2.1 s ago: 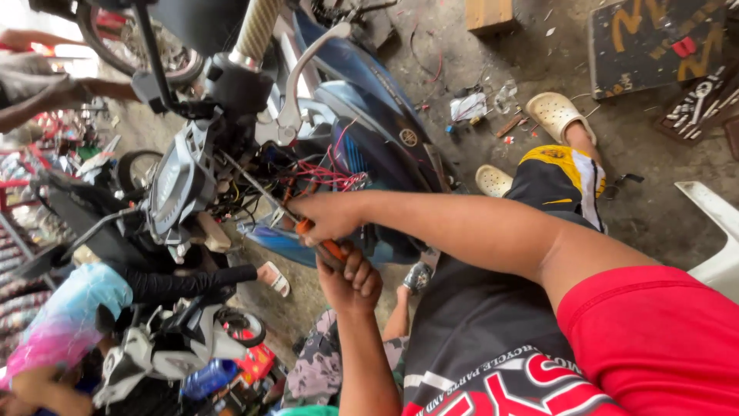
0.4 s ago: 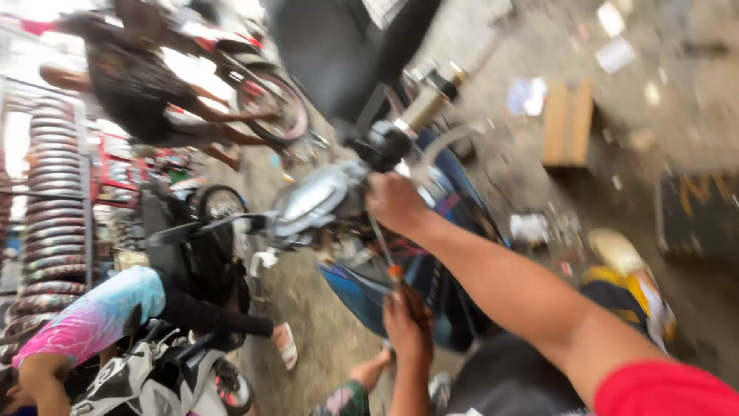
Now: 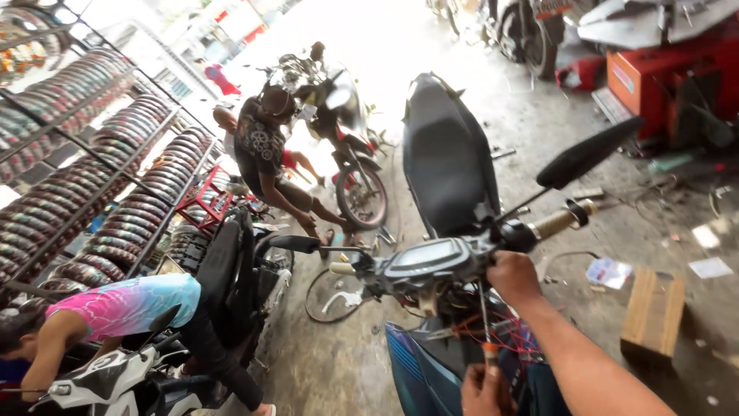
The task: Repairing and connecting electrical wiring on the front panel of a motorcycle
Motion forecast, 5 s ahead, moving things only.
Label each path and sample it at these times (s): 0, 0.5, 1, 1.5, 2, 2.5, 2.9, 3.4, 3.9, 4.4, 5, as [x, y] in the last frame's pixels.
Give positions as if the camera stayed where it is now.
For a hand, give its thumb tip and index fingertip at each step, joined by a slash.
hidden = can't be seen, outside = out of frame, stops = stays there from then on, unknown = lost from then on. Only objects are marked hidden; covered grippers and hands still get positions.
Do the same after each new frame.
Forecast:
orange-handled screwdriver: [488, 341] [489, 341] [479, 345] [510, 357] [575, 335] [660, 335] [704, 344] [660, 366] [596, 388] [589, 393] [578, 369]
small metal screw: hidden hidden hidden hidden [526, 248] [567, 245] [609, 242] [561, 292] [502, 299] [499, 291] [496, 282]
right hand: [494, 270]/[499, 272] [493, 266]/[499, 270] [489, 268]/[478, 266] [505, 273]/[513, 273] [524, 253]/[531, 251] [589, 260]/[589, 254] [617, 257]/[621, 252] [586, 310]/[565, 290] [528, 324]/[508, 299] [531, 327]/[514, 306] [517, 309]/[503, 290]

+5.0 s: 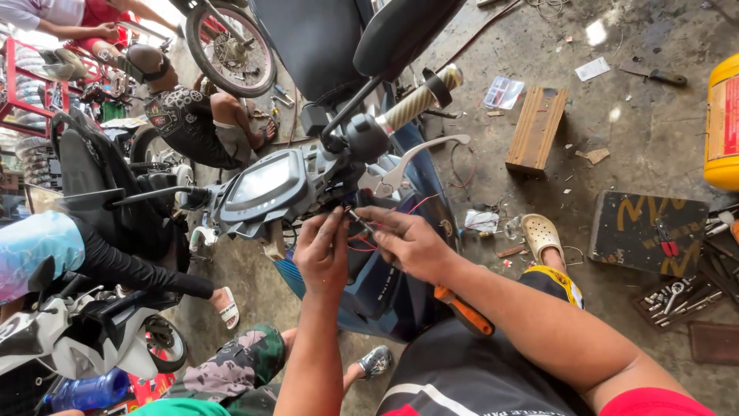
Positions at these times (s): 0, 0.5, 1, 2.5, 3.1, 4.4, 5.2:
orange-handled screwdriver: [433, 285] [433, 288] [434, 290] [445, 292] [454, 304] hidden hidden
small metal screw: [348, 209] [354, 211] [354, 214] [356, 232] [363, 235] [359, 234] [356, 232]
left hand: [342, 220]/[338, 210] [347, 222]/[344, 215] [345, 223]/[347, 215] [355, 234]/[357, 225] [361, 240]/[359, 232] stops
right hand: [375, 234]/[359, 214] [379, 232]/[364, 210] [377, 237]/[360, 209] [377, 256]/[377, 241] [380, 249]/[384, 240] [376, 249]/[378, 240] [369, 244]/[356, 226]

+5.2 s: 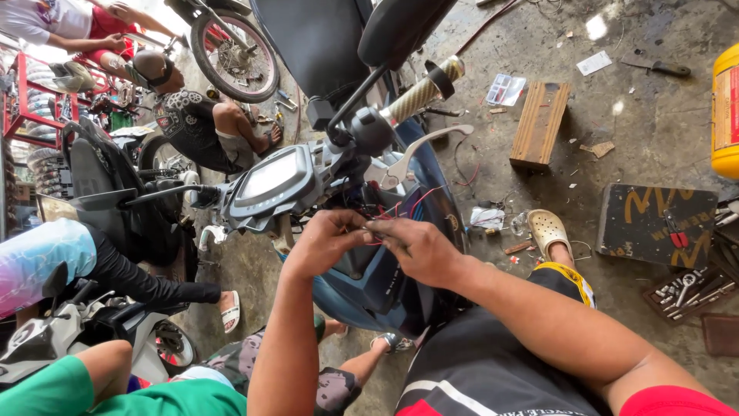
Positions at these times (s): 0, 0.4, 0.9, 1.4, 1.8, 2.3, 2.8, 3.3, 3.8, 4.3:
orange-handled screwdriver: hidden [433, 280] [392, 262] [381, 262] [380, 250] [371, 252] [369, 248] [367, 247] [366, 247] [374, 246]
small metal screw: [366, 228] [362, 208] [335, 180] hidden hidden hidden hidden hidden hidden hidden
left hand: [375, 236]/[371, 233] [360, 226]/[345, 200] [359, 244]/[356, 231] [391, 268]/[375, 243] [386, 264]/[368, 238] [377, 266]/[363, 239] [381, 268]/[356, 245] [380, 249]/[375, 229] [333, 196]/[315, 199] [341, 219]/[336, 215]
right hand: [380, 239]/[366, 221] [377, 224]/[366, 209] [342, 193]/[333, 178] [335, 182]/[325, 167] [349, 182]/[327, 174] [356, 188]/[328, 165] [400, 317]/[399, 270] [381, 299]/[388, 277] [389, 281]/[383, 271] [395, 283]/[397, 268]

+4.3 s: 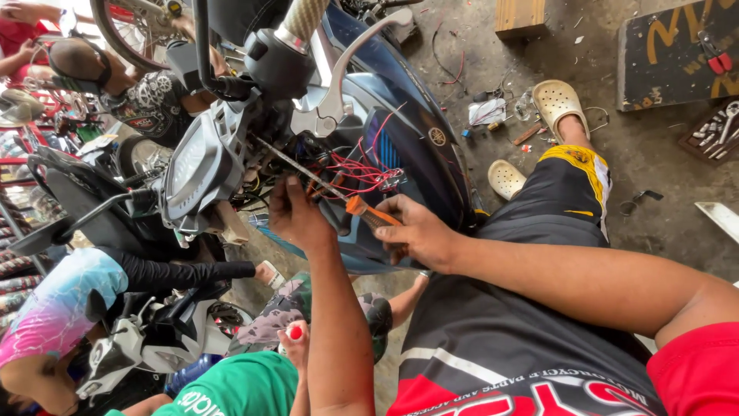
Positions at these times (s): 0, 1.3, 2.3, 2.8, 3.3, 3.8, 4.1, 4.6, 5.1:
orange-handled screwdriver: [342, 196] [346, 197] [338, 208] [339, 201] [344, 203] [345, 205] [342, 204] [339, 206] [363, 190]
left hand: [294, 177]/[288, 174] [289, 143]/[290, 148] [313, 196]/[331, 199] [366, 207]/[347, 193] [295, 177]/[275, 185] [284, 164]/[277, 169] [283, 165]/[281, 174] [288, 166]/[287, 174] [303, 152]/[309, 158]
right hand: [376, 231]/[377, 211] [378, 242]/[381, 213] [375, 214]/[365, 227] [379, 236]/[379, 222] [375, 245]/[380, 223] [380, 223]/[377, 219] [384, 219]/[372, 226] [373, 223]/[367, 232] [391, 206]/[378, 218]

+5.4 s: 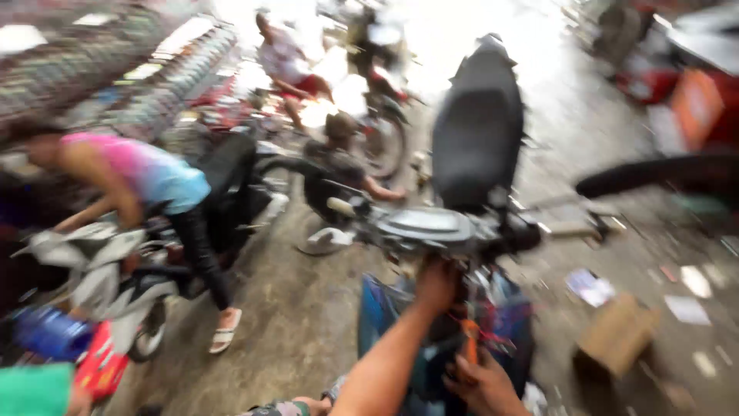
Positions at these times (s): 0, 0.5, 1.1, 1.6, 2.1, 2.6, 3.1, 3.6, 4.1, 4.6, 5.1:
orange-handled screwdriver: [470, 320] [465, 310] [463, 309] [458, 308] [454, 309] [460, 310] [465, 308] [451, 308] [450, 305] [460, 308] [467, 309]
left hand: [456, 267]/[452, 269] [445, 257]/[438, 261] [447, 259]/[441, 262] [443, 258]/[437, 260] [444, 260]/[436, 263] stops
right hand: [461, 357]/[464, 348] [471, 341]/[459, 340] [460, 348]/[460, 342] [455, 347]/[453, 340] [461, 338]/[450, 338] [471, 337]/[458, 336] [476, 336]/[462, 342] [461, 332]/[448, 335] [454, 332]/[447, 327] [454, 332]/[450, 327] [447, 338]/[455, 352]

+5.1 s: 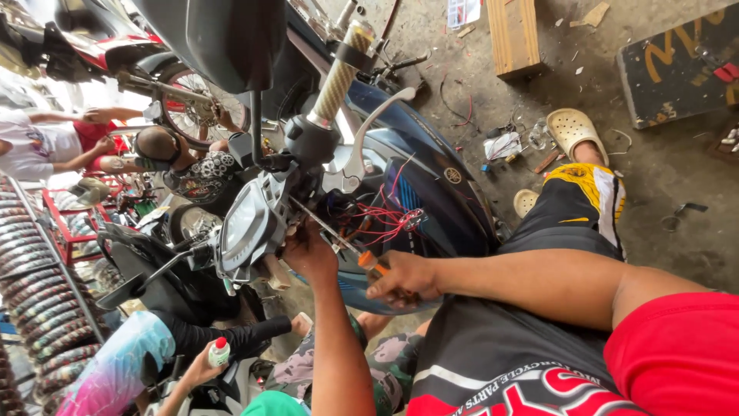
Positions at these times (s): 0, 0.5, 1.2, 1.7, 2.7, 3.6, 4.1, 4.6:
orange-handled screwdriver: [356, 251] [351, 253] [351, 249] [355, 250] [350, 262] [343, 257] [702, 146] hidden
left hand: [310, 221]/[311, 222] [302, 221]/[306, 219] [305, 222]/[303, 219] [301, 226]/[306, 221] [204, 237]/[216, 234] [249, 183]/[252, 164] unknown
right hand: [364, 298]/[383, 294] [357, 274]/[363, 273] [361, 297]/[366, 277] [372, 289]/[375, 281] [368, 301]/[369, 290] [345, 300]/[356, 298] [688, 170]/[703, 154] outside

